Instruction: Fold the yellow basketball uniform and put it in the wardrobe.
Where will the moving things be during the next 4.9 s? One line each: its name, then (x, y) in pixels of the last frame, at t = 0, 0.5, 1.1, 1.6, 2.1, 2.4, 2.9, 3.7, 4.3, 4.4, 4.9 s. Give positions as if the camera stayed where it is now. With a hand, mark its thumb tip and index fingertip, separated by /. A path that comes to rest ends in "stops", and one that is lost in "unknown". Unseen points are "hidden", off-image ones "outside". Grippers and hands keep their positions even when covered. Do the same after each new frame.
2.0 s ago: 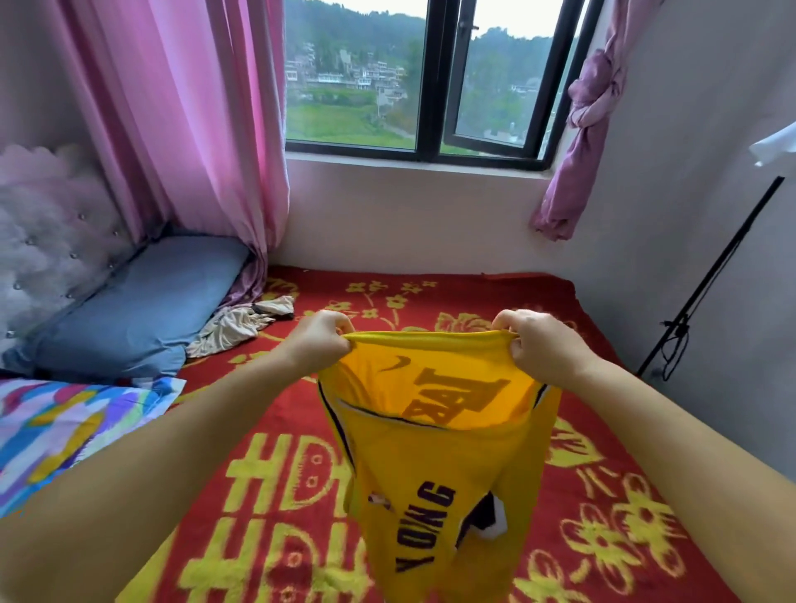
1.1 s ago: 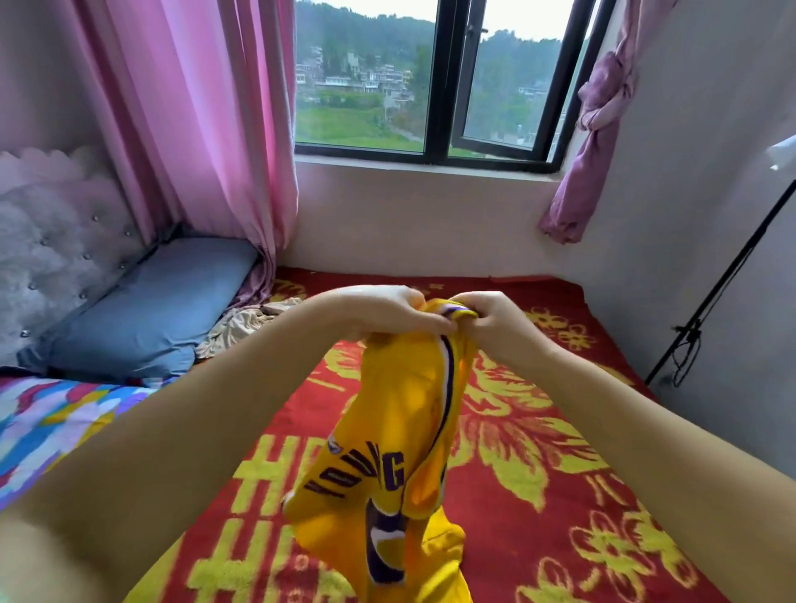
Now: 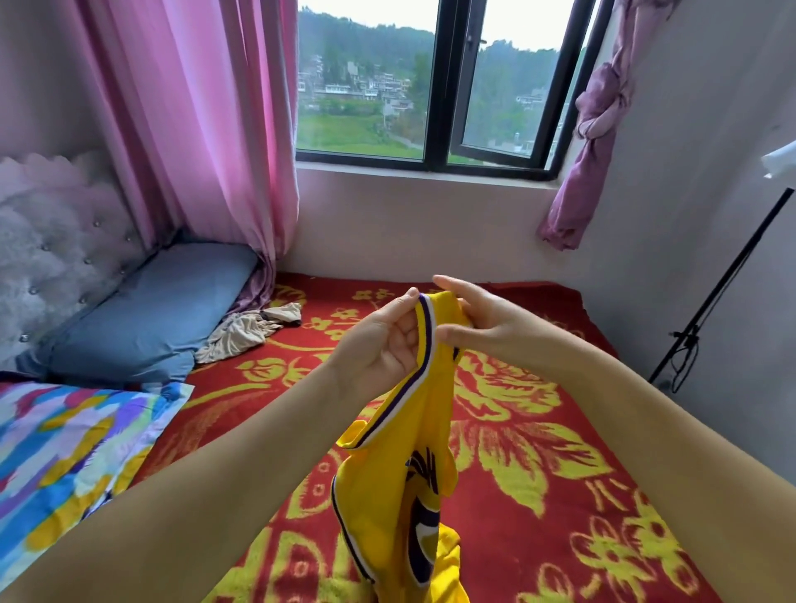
yellow basketball jersey: (404, 466) (477, 418) (413, 444) (417, 377) (419, 363) (399, 498) (394, 515) (389, 498) (385, 511) stops
left hand: (420, 292)/(444, 302) (419, 409)/(397, 419) (339, 318)/(323, 317) unknown
right hand: (432, 331)/(426, 287) (522, 195)/(509, 205) (529, 338)/(518, 334) (533, 184)/(527, 196) (535, 331)/(513, 330) (509, 584)/(494, 590) (473, 524)/(469, 528) (484, 544)/(508, 537) (498, 536)/(509, 540) (506, 542)/(520, 554) (482, 554)/(473, 534)

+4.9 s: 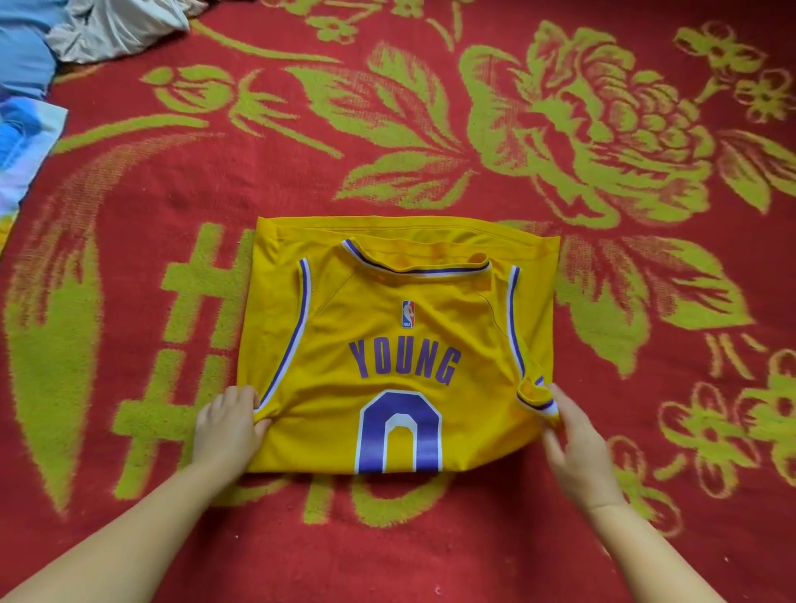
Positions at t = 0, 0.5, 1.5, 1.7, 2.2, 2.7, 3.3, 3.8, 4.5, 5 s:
yellow basketball jersey: (398, 348) (402, 359) (402, 340) (407, 345) (412, 309) (443, 335) (499, 343) (496, 337) (486, 351) (503, 390)
left hand: (270, 420)/(255, 402) (270, 403)/(254, 384) (281, 267)/(258, 264) (279, 322)/(273, 330) (294, 418)/(258, 380) (418, 416)/(430, 365) (429, 500)/(456, 429) (434, 440)/(398, 386) (387, 477)/(428, 437) (439, 452)/(433, 467)
right hand: (542, 430)/(534, 405) (562, 405)/(577, 389) (494, 277)/(521, 245) (375, 282)/(374, 264) (269, 263)/(298, 241) (437, 222)/(431, 226) (519, 480)/(506, 413) (549, 431)/(508, 389) (545, 446)/(505, 405) (585, 471)/(537, 460)

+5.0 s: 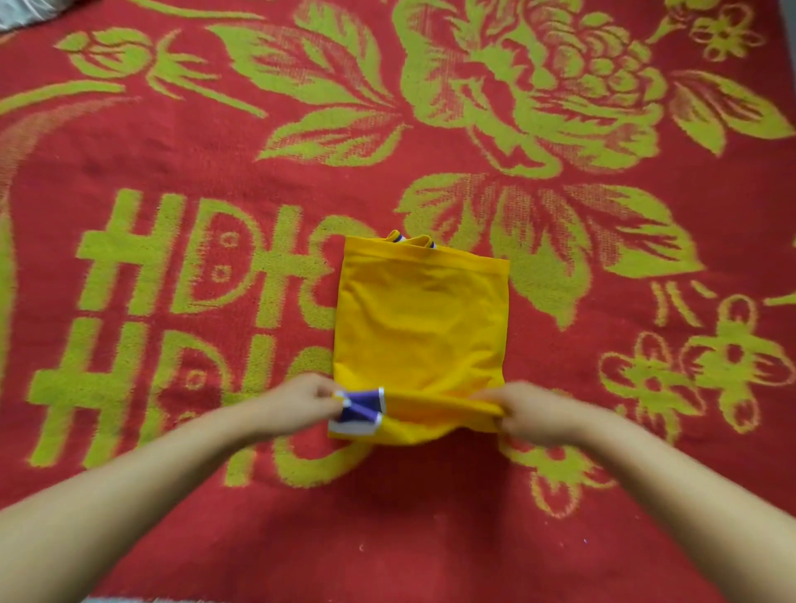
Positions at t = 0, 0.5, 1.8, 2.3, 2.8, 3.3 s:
yellow basketball jersey: (420, 342) (420, 286) (215, 585) hidden hidden hidden
left hand: (348, 405)/(343, 421) (403, 288)/(388, 234) (105, 589)/(182, 465) unknown
right hand: (505, 420)/(459, 412) (435, 323)/(428, 262) (326, 454)/(249, 435) unknown

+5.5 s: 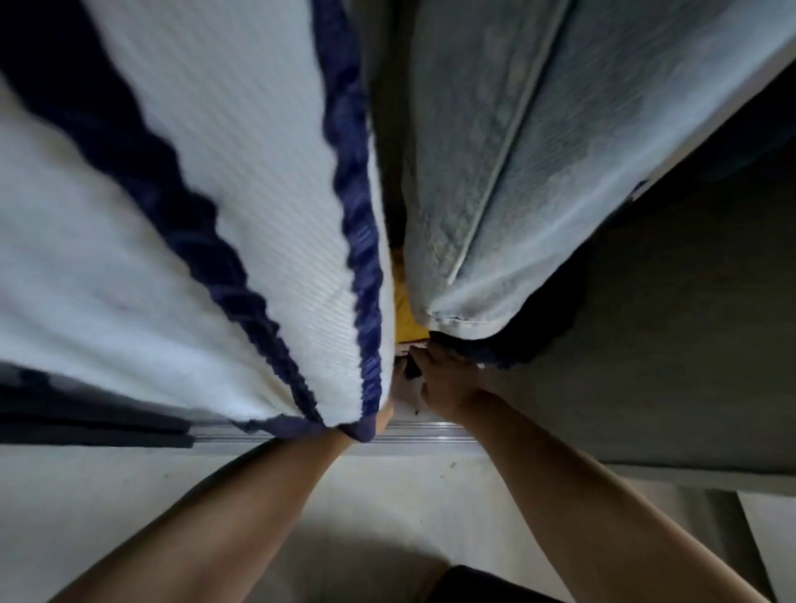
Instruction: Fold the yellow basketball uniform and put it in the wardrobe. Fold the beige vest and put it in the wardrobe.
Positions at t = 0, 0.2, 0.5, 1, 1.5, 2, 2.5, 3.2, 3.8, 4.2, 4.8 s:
right hand: (422, 382)/(412, 341) (455, 421)/(444, 378) (519, 464)/(502, 414) outside unknown

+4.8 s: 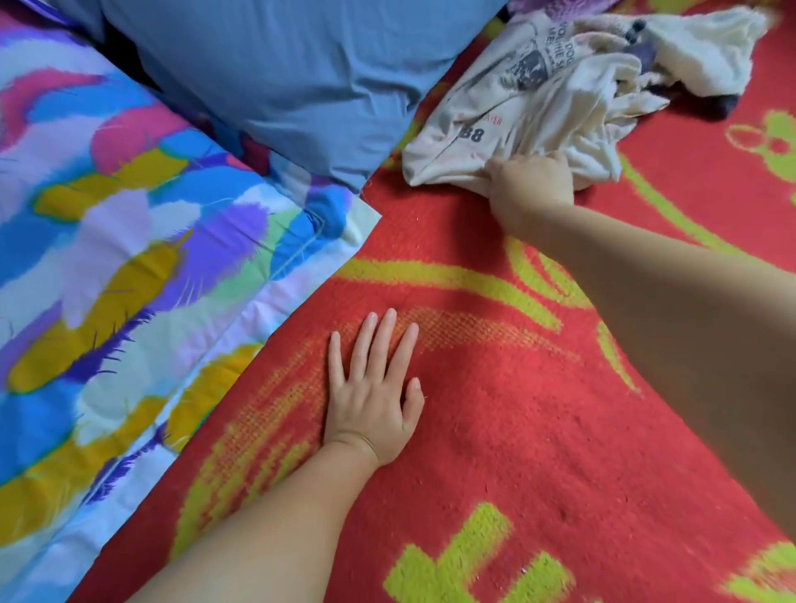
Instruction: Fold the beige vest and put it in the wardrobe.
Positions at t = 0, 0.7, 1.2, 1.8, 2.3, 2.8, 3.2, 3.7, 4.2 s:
beige vest with dark trim: (566, 99) (498, 523) outside hidden hidden hidden hidden hidden hidden
left hand: (411, 378)/(408, 325) (414, 457)/(413, 443) outside unknown
right hand: (496, 172)/(493, 165) outside outside unknown

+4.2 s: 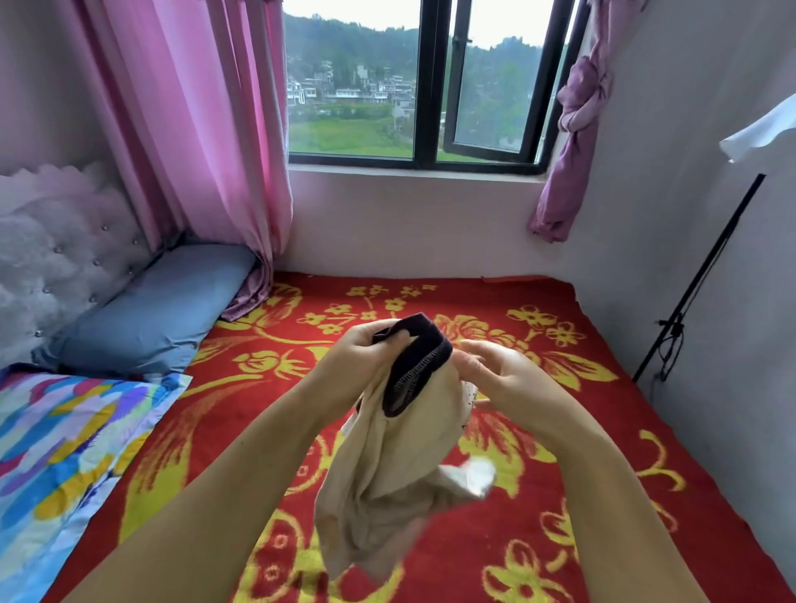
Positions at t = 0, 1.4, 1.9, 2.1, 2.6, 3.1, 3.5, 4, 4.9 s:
beige vest with dark trim: (398, 448) (444, 423) (403, 451) (398, 432) (439, 396) (470, 412) (442, 428) (429, 452) (403, 313)
left hand: (413, 332)/(431, 330) (425, 376)/(429, 344) (439, 330)/(464, 333) (430, 296)/(421, 281) (271, 329)/(289, 329) (462, 366)/(473, 346) (369, 335)/(360, 347) (338, 350)/(317, 362) (318, 299)/(308, 314)
right hand: (445, 354)/(441, 350) (465, 266)/(444, 267) (431, 350)/(429, 263) (424, 303)/(427, 316) (519, 175)/(512, 213) (444, 237)/(437, 265) (521, 273)/(516, 305) (514, 387)/(529, 400) (481, 297)/(488, 313)

